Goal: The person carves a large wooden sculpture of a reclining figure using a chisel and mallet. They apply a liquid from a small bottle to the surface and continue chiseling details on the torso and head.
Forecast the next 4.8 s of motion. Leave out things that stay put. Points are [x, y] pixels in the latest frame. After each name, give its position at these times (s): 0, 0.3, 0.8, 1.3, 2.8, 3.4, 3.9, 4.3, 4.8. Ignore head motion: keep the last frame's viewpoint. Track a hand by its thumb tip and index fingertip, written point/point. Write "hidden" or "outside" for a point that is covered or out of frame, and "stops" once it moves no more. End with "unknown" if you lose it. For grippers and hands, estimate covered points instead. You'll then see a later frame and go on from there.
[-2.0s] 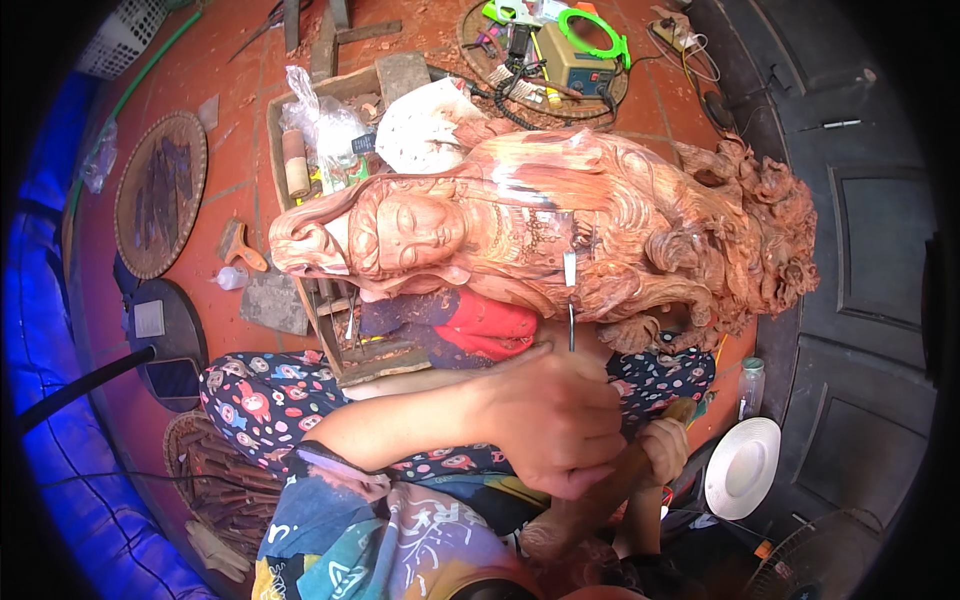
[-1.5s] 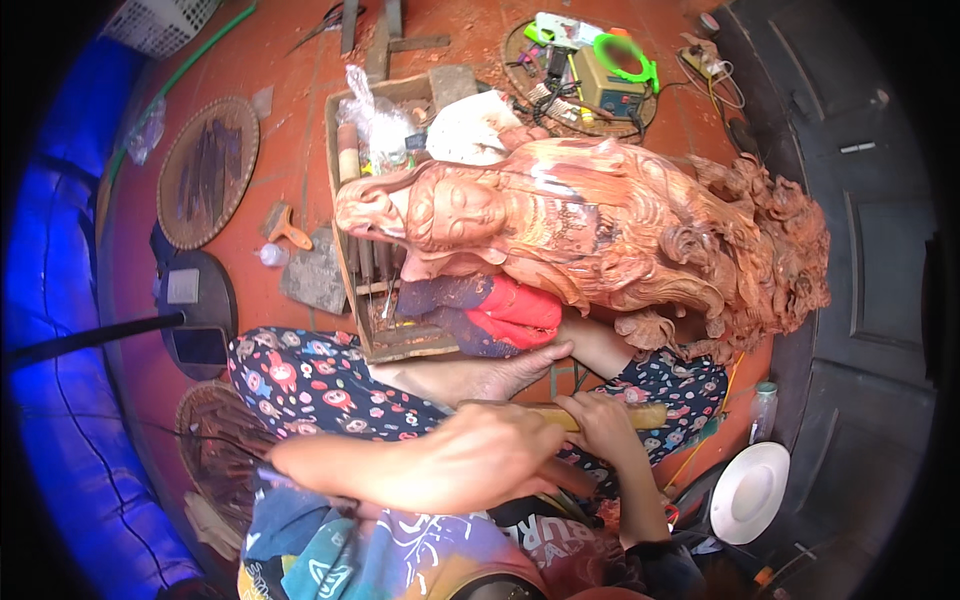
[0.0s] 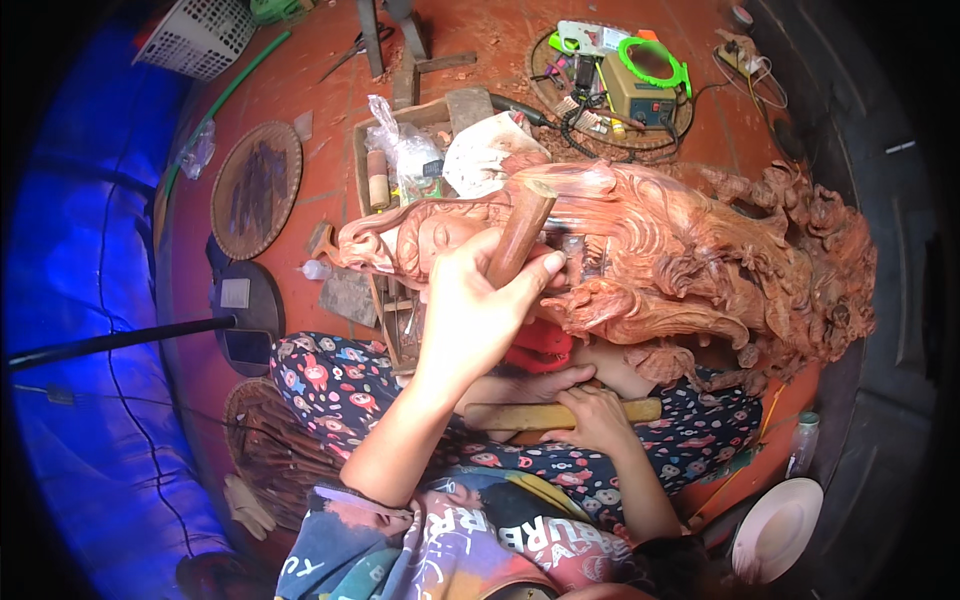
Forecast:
wood-handled chisel: [507, 262] [391, 335] [409, 306] [436, 347] stops
long wooden mallet stick: [562, 415] [561, 414] [561, 410] [554, 412] [532, 393] stops
small plastic glue bottle with nozzle: [315, 270] [315, 270] [315, 270] [315, 270] [560, 366] [566, 364] stops
left hand: [550, 263]/[540, 257] [395, 334]/[415, 329] [418, 308]/[394, 302] [451, 325]/[420, 314] [553, 379]/[558, 338] [571, 366]/[574, 356] [567, 354]/[577, 360] stops
right hand: [548, 437]/[564, 403] [551, 435]/[564, 399] [557, 426]/[572, 396] [552, 427]/[567, 395] [545, 390]/[578, 323] [584, 370]/[576, 335] [586, 366]/[570, 351] stops

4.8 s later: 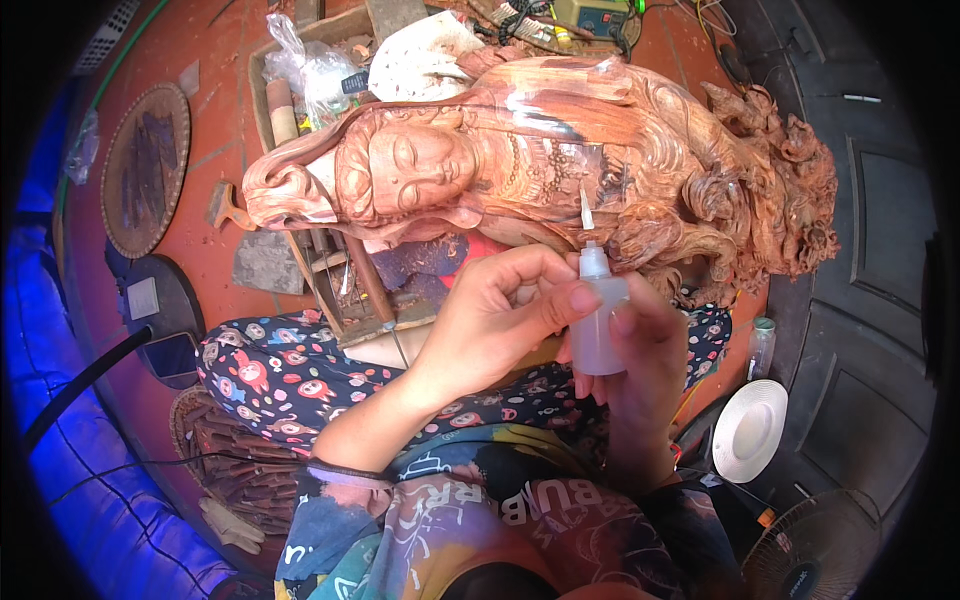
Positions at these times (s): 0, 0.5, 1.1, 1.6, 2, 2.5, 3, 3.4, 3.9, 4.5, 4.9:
small plastic glue bottle with nozzle: [598, 309] [600, 309] [606, 309] [610, 317] [609, 315] [605, 310] [608, 311] [604, 332] [825, 222] [719, 168] [706, 165]
left hand: [590, 291]/[586, 305] [592, 292]/[589, 306] [596, 295]/[582, 306] [601, 296]/[595, 315] [599, 295]/[596, 313] [598, 293]/[585, 306] [597, 289]/[591, 305] [593, 316]/[586, 318] [549, 325]/[546, 305] [542, 282]/[538, 274] [541, 276]/[538, 274]
right hand: [618, 304]/[577, 285] [624, 302]/[579, 295] [636, 300]/[586, 288] [635, 306]/[587, 291] [641, 303]/[587, 291] [643, 298]/[587, 297] [641, 292]/[593, 294] [612, 322]/[588, 293] [823, 254]/[788, 169] [722, 208]/[715, 132] [723, 200]/[708, 122]

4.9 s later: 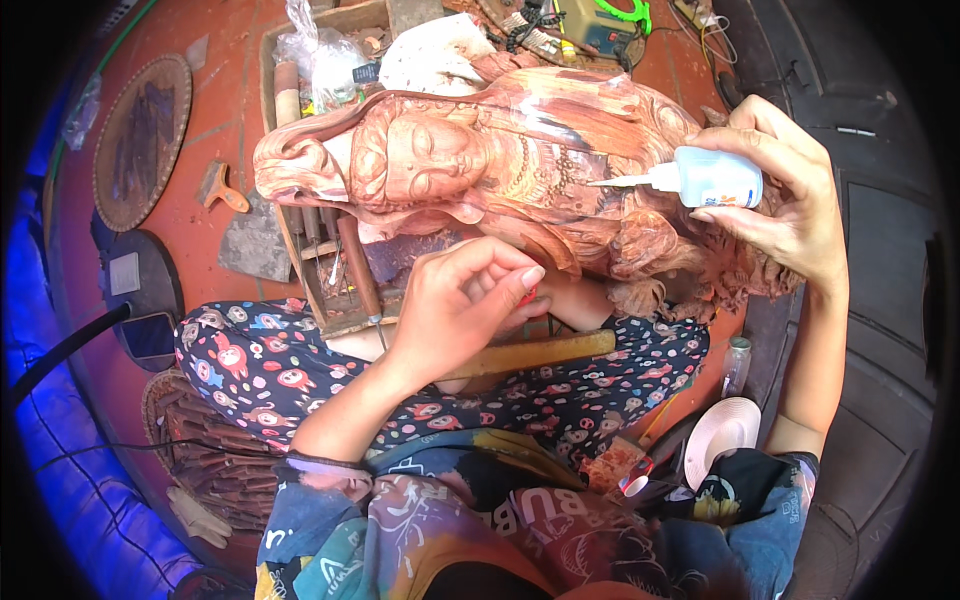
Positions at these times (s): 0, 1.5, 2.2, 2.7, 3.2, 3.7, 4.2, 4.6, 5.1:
long wooden mallet stick: [525, 354] [525, 354] [523, 363] [550, 383] [481, 363] [477, 360] [471, 359] [470, 369] [525, 403]
small plastic glue bottle with nozzle: [705, 178] [786, 377] [433, 369] [442, 342] [444, 339] [442, 337] [441, 338] [439, 342] [440, 361]
left hand: [533, 277]/[530, 276] [594, 374]/[588, 321] [449, 381]/[439, 357] [455, 351]/[439, 330] [456, 346]/[439, 327] [454, 347]/[441, 329] [467, 348]/[431, 335] [472, 352]/[428, 339] [458, 374]/[432, 350]
right hand: [713, 215]/[706, 142] [775, 435]/[760, 317] [519, 362]/[504, 336] [545, 382]/[557, 335] [490, 350]/[503, 314] [488, 343]/[502, 312] [491, 350]/[499, 312] [490, 353]/[499, 319] [530, 386]/[534, 337]

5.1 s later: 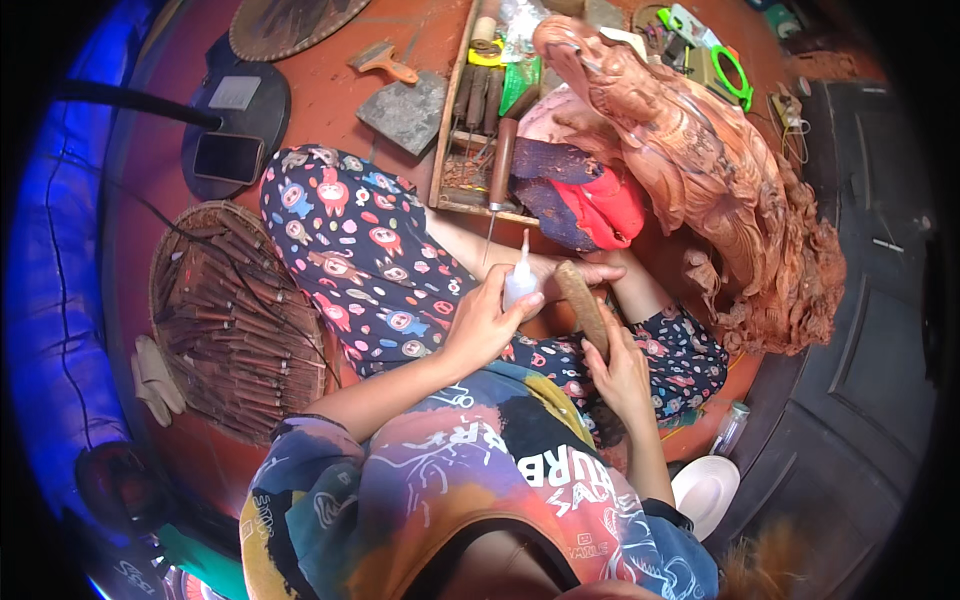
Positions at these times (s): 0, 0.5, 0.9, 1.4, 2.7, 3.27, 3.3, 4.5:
small plastic glue bottle with nozzle: [521, 283] [562, 305] [579, 317] [591, 313] [558, 336] [546, 342] [546, 333] [656, 265]
left hand: [535, 299]/[515, 274] [564, 332]/[564, 286] [590, 321]/[593, 291] [594, 325]/[596, 310] [570, 314]/[576, 300] [551, 298]/[536, 299] [547, 285]/[533, 287] [377, 59]/[390, 76]
right hand: [585, 341]/[605, 296] [557, 352]/[564, 288] [549, 333]/[570, 295] [554, 326]/[580, 290] [562, 365]/[526, 323] [552, 367]/[517, 335] [546, 362]/[518, 325] [634, 276]/[650, 233]

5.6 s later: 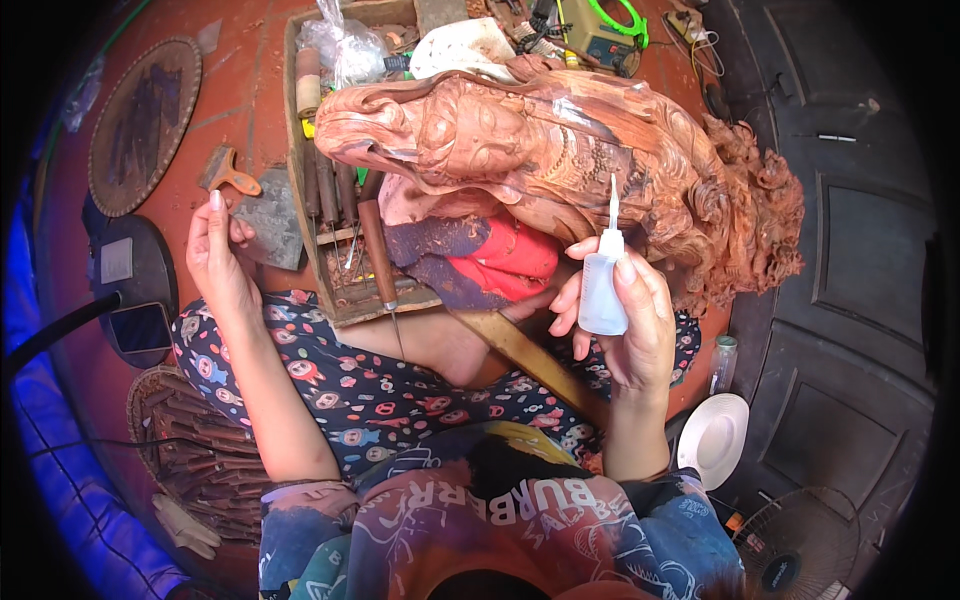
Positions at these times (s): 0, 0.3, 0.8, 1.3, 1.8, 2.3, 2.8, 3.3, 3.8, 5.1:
long wooden mallet stick: [533, 360] [533, 360] [533, 360] [533, 360] [533, 360] [533, 360] hidden hidden hidden [562, 402]
small plastic glue bottle with nozzle: [605, 282] [607, 282] [616, 282] [627, 282] [627, 280] [554, 324] [499, 354] [487, 366] [471, 390] [174, 259]
left hand: [213, 198]/[227, 203] [212, 198]/[228, 202] [215, 198]/[229, 200] [215, 196]/[229, 200] [214, 196]/[229, 198] [213, 199]/[228, 205] [356, 326]/[355, 324] [366, 326]/[386, 326] [496, 411]/[473, 343] [377, 242]/[353, 224]
right hand: [627, 254]/[573, 248] [631, 256]/[576, 251] [648, 254]/[583, 251] [668, 244]/[591, 250] [670, 241]/[593, 252] [527, 356]/[536, 290] [471, 398]/[471, 331] [469, 395]/[463, 338] [467, 407]/[476, 335] [571, 420]/[581, 394]

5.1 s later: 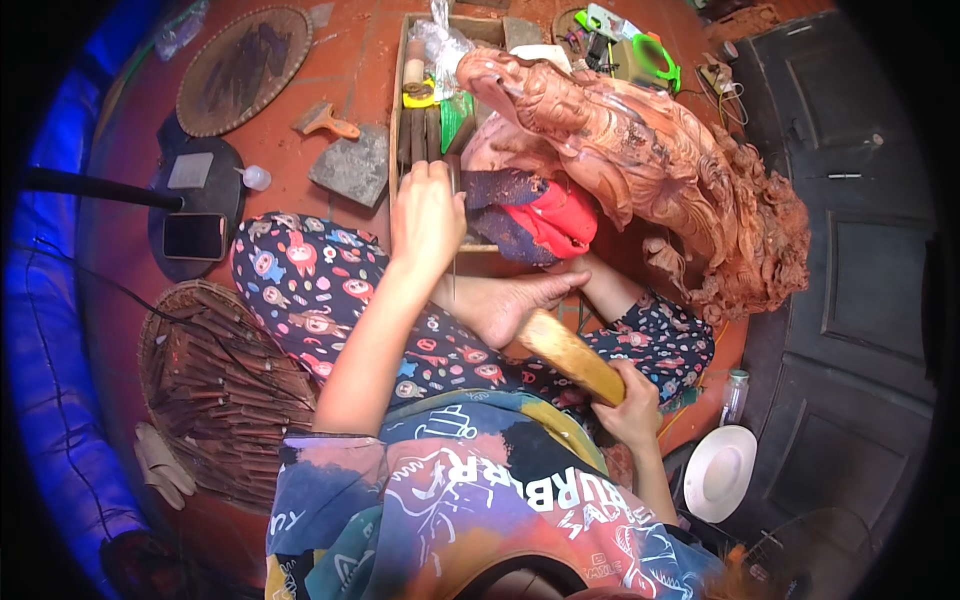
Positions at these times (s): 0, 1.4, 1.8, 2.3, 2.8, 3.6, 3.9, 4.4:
wood-handled chisel: [454, 240] hidden [594, 301] [580, 287] [613, 297] [611, 262] [611, 267] [610, 250]
long wooden mallet stick: [593, 372] [764, 342] [750, 358] [761, 328] [753, 340] [743, 341] [740, 340] [737, 334]
left hand: [458, 193]/[443, 174] [579, 287]/[585, 259] [621, 367]/[634, 352] [587, 302]/[605, 269] [622, 347]/[636, 335] [629, 342]/[627, 303] [627, 340]/[629, 303] [632, 306]/[623, 292]
right hand: [598, 396]/[610, 368] [787, 308]/[803, 308] [754, 343]/[754, 334] [752, 317]/[755, 315] [746, 340]/[745, 333] [735, 339]/[732, 327] [734, 341]/[733, 331] [729, 331]/[729, 322]

